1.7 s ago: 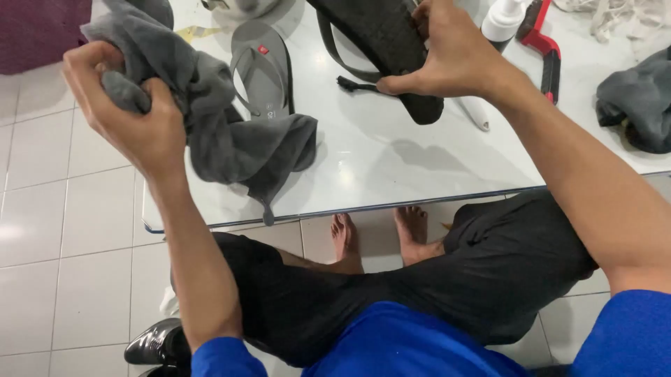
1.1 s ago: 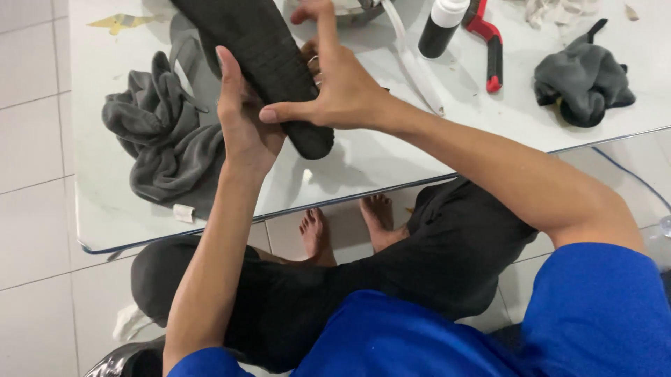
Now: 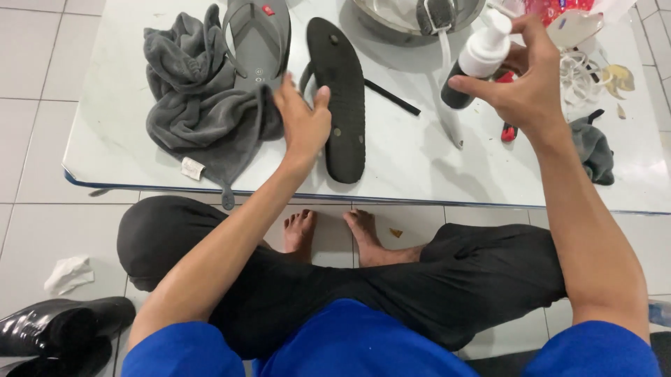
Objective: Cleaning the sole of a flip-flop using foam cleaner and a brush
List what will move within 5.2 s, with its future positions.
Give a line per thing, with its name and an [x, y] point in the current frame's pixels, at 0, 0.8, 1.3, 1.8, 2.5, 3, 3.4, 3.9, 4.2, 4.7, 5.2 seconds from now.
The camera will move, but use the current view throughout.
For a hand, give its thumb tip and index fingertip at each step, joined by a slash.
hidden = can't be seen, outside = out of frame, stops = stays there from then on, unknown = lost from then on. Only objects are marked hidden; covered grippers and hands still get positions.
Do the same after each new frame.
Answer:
flip-flop with black sole: [338, 96] [283, 124] stops
black foam bottle with white pump: [477, 61] [381, 128] [366, 114] [368, 132] [361, 131] [365, 136] [367, 134] [506, 32] [483, 56] stops
black toothbrush: [386, 94] [386, 94] [386, 94] [386, 94] [386, 94] [386, 94] [386, 94] [386, 94] [386, 94] [397, 63] [400, 11]
left hand: [324, 89]/[300, 78] [380, 70]/[352, 101] [342, 55]/[334, 80] [278, 28]/[271, 51] [297, 45]/[276, 76] [291, 87]/[286, 92] [309, 106]/[294, 132] [287, 91]/[293, 79] [286, 79]/[300, 45] [270, 95]/[273, 81] [316, 95]/[307, 109]
right hand: [456, 85]/[496, 30] [372, 153]/[364, 132] [368, 142]/[370, 99] [376, 151]/[345, 94] [365, 142]/[335, 108] [374, 143]/[339, 115] [380, 144]/[346, 116] [502, 31]/outside [476, 49]/[544, 0] [413, 88]/[403, 64] outside

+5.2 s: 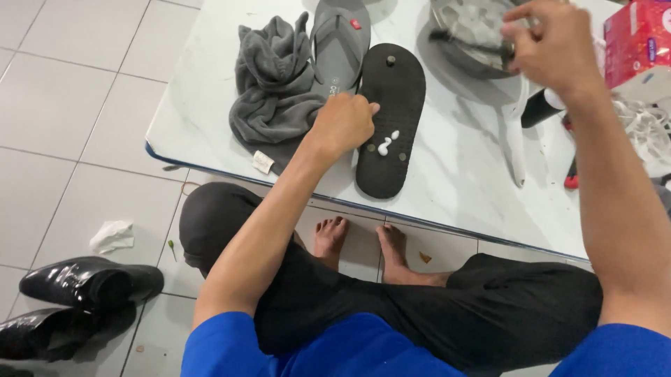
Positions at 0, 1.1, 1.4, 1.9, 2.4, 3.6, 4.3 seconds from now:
flip-flop with black sole: [390, 118] [412, 110] [423, 108] [447, 81] [456, 50] [451, 70] [457, 69]
black toothbrush: [474, 43] [536, 27] [560, 21] [529, 110] [495, 119] [501, 118] [474, 113]
left hand: [370, 106]/[356, 118] [387, 82]/[362, 87] [401, 92]/[372, 87] [403, 67]/[408, 53] [414, 52]/[419, 25] [422, 61]/[435, 33] [417, 71]/[429, 48]
right hand: [515, 28]/[513, 23] [573, 4]/outside [568, 30]/[554, 18] [500, 97]/[493, 87] [506, 102]/[497, 94] [525, 108]/[518, 104] [484, 114]/[474, 110]

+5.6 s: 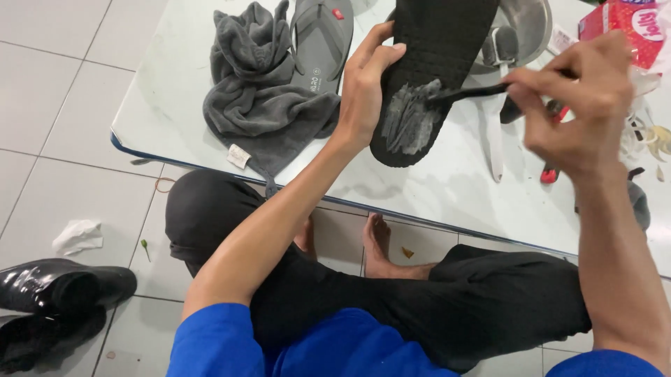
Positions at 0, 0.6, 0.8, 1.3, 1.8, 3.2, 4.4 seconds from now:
black toothbrush: [491, 90] [423, 142] [449, 129] [450, 142] [456, 133] [469, 97] [443, 104]
left hand: [396, 53]/[411, 27] [399, 56]/[411, 30] [387, 44]/[403, 18] [382, 49]/[397, 23] [384, 44]/[403, 17] [401, 60]/[417, 35] [402, 64]/[421, 41]
right hand: [506, 93]/[494, 90] [450, 124]/[436, 126] [475, 107]/[466, 113] [481, 116]/[476, 120] [490, 109]/[481, 109] [483, 95]/[471, 97] [453, 107]/[442, 117]

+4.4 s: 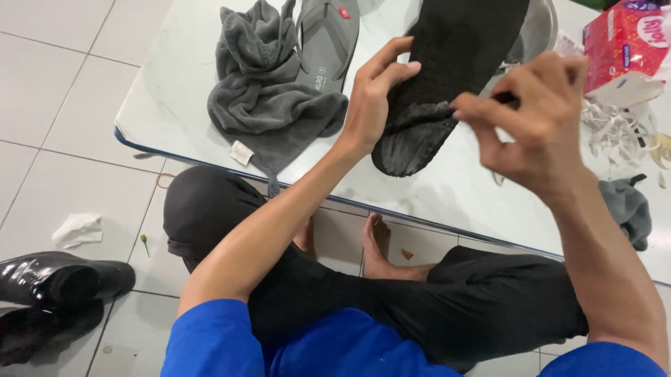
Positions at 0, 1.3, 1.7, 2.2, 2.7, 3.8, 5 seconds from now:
flip-flop with black sole: [451, 65] [432, 63] [449, 53] [454, 57] [452, 57] [443, 62] [419, 55]
black toothbrush: [449, 110] [495, 94] [449, 111] [449, 120] [427, 141] [432, 143] [491, 109]
left hand: [409, 69]/[428, 46] [394, 60]/[409, 32] [404, 75]/[418, 57] [406, 78]/[421, 62] [401, 77]/[416, 62] [396, 79]/[411, 66] [374, 54]/[393, 36]
right hand: [458, 113]/[447, 123] [507, 92]/[499, 92] [469, 102]/[462, 101] [462, 111]/[458, 110] [445, 128]/[438, 129] [450, 136]/[442, 135] [508, 100]/[508, 100]

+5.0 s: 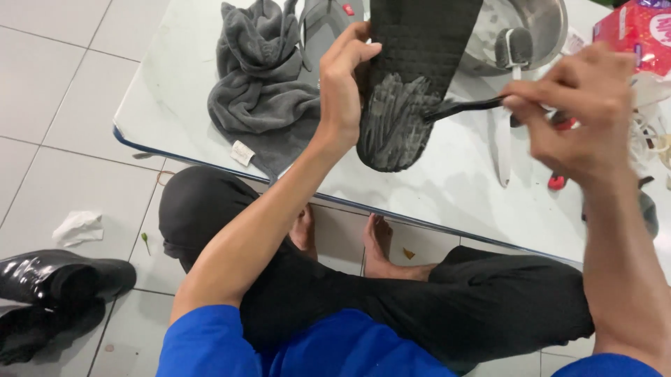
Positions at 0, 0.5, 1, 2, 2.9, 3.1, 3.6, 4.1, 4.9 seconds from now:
flip-flop with black sole: [415, 50] [368, 15] [363, 7] outside [374, 7] [378, 15] [384, 11] [383, 11] [391, 12]
black toothbrush: [491, 104] [483, 40] [479, 3] outside [475, 34] [448, 53] [460, 25] [462, 24] [433, 34]
left hand: [369, 50]/[388, 31] [313, 6]/outside [316, 2]/outside outside outside outside outside outside [346, 2]/outside

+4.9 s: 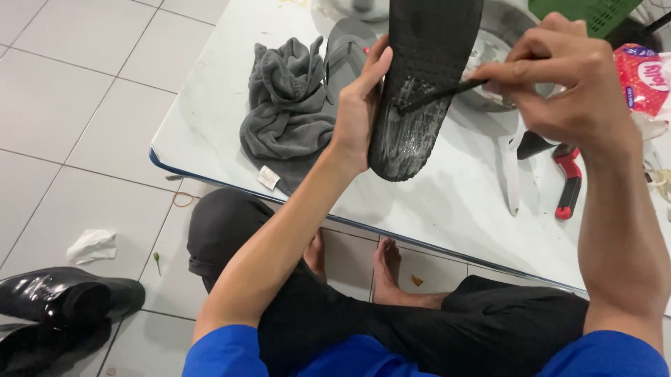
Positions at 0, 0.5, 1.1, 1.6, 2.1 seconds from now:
black toothbrush: [461, 88] [442, 99] [432, 154] [475, 103] [468, 110]
left hand: [387, 60]/[406, 30] [395, 63]/[413, 35] [390, 62]/[407, 34] [401, 63]/[409, 22] [413, 74]/[416, 33]
right hand: [487, 100]/[468, 93] [474, 110]/[458, 103] [470, 140]/[455, 139] [509, 106]/[494, 92] [501, 111]/[480, 105]

